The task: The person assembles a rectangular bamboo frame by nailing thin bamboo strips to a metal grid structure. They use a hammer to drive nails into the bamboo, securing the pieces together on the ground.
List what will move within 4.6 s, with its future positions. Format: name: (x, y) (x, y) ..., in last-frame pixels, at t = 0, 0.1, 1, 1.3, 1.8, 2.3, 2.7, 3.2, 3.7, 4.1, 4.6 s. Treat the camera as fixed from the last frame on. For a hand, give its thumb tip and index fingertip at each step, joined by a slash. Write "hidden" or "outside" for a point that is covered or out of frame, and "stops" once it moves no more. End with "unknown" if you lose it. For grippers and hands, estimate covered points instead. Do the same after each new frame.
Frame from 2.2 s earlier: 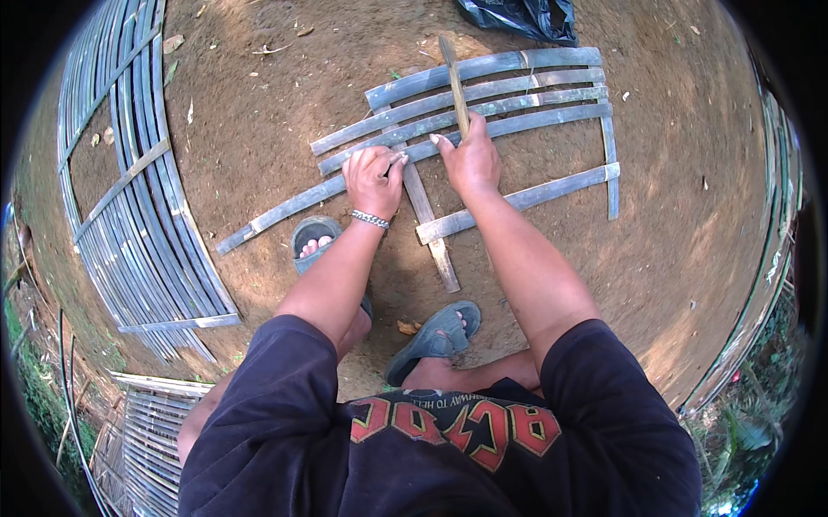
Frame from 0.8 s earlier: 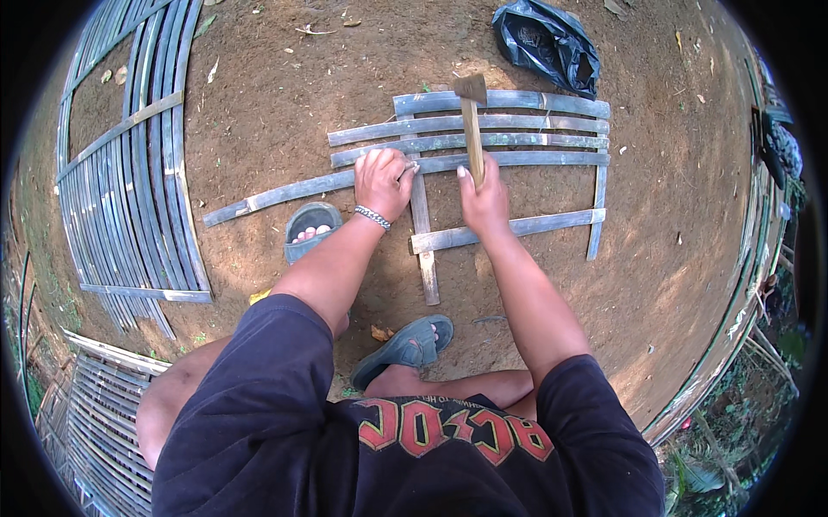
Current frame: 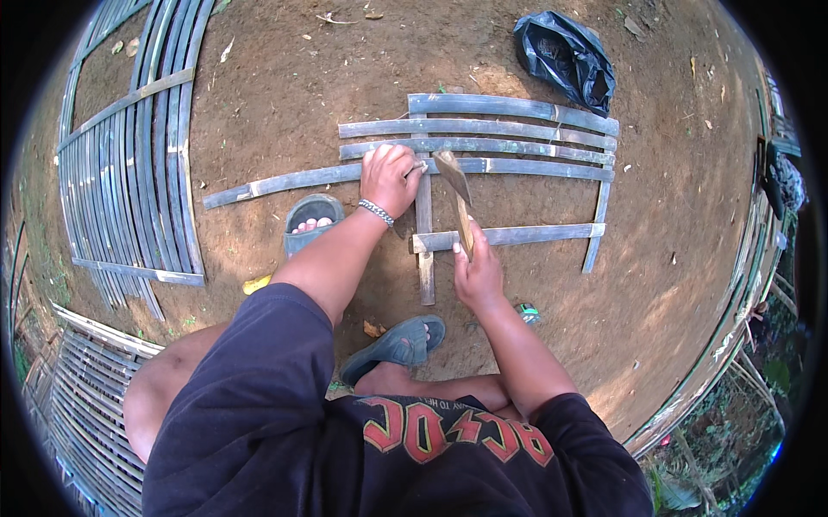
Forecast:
hatchet with wooden handle: (461, 204) (448, 205) (462, 199) (455, 199) (487, 232) (447, 201) (465, 202) (510, 189) (507, 205) (506, 203) (522, 190)
left hand: (419, 172)/(414, 169) (418, 172)/(413, 170) (406, 168)/(409, 151) (408, 169)/(407, 152) (407, 166)/(406, 150) (407, 168)/(406, 150) (405, 168)/(404, 152) (400, 176)/(409, 151) (390, 212)/(405, 156) (396, 210)/(409, 156) (411, 210)/(409, 174)
right hand: (456, 247)/(469, 218) (456, 247)/(467, 219) (455, 246)/(471, 216) (455, 242)/(467, 214) (460, 244)/(469, 221) (461, 245)/(466, 226) (465, 245)/(470, 231) (517, 248)/(522, 240) (492, 255)/(499, 246) (499, 256)/(517, 237) (514, 242)/(534, 224)

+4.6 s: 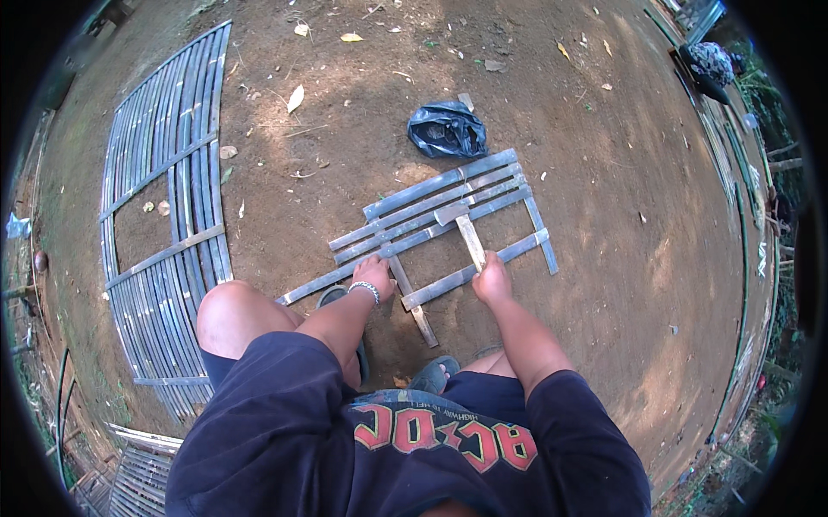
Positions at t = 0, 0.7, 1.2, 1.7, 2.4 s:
hatchet with wooden handle: (468, 237) (424, 217) (414, 159) (418, 167) (418, 167)
left hand: (392, 282)/(384, 259) (399, 353)/(408, 312) (414, 367)/(436, 316) (324, 370)/(332, 345) (543, 344)/(534, 324)
right hand: (476, 275)/(486, 255) (439, 249)/(443, 232) (444, 182)/(440, 163) (480, 411)/(471, 395) (571, 499)/(562, 495)

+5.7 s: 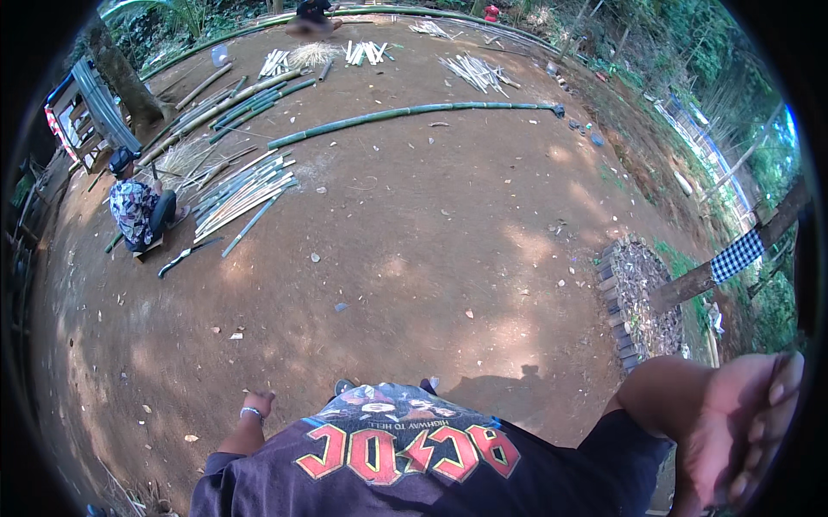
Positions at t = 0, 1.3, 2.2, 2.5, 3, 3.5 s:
left hand: (268, 397)/(265, 396) (237, 313)/(238, 323) (213, 355)/(224, 366) (173, 307)/(181, 316) (200, 292)/(211, 295) (208, 294)/(219, 300)
right hand: (668, 486)/(738, 389) (272, 207)/(277, 201) (170, 247)/(176, 244) (158, 260)/(162, 257) (175, 266)/(170, 264) (167, 269)/(164, 266)

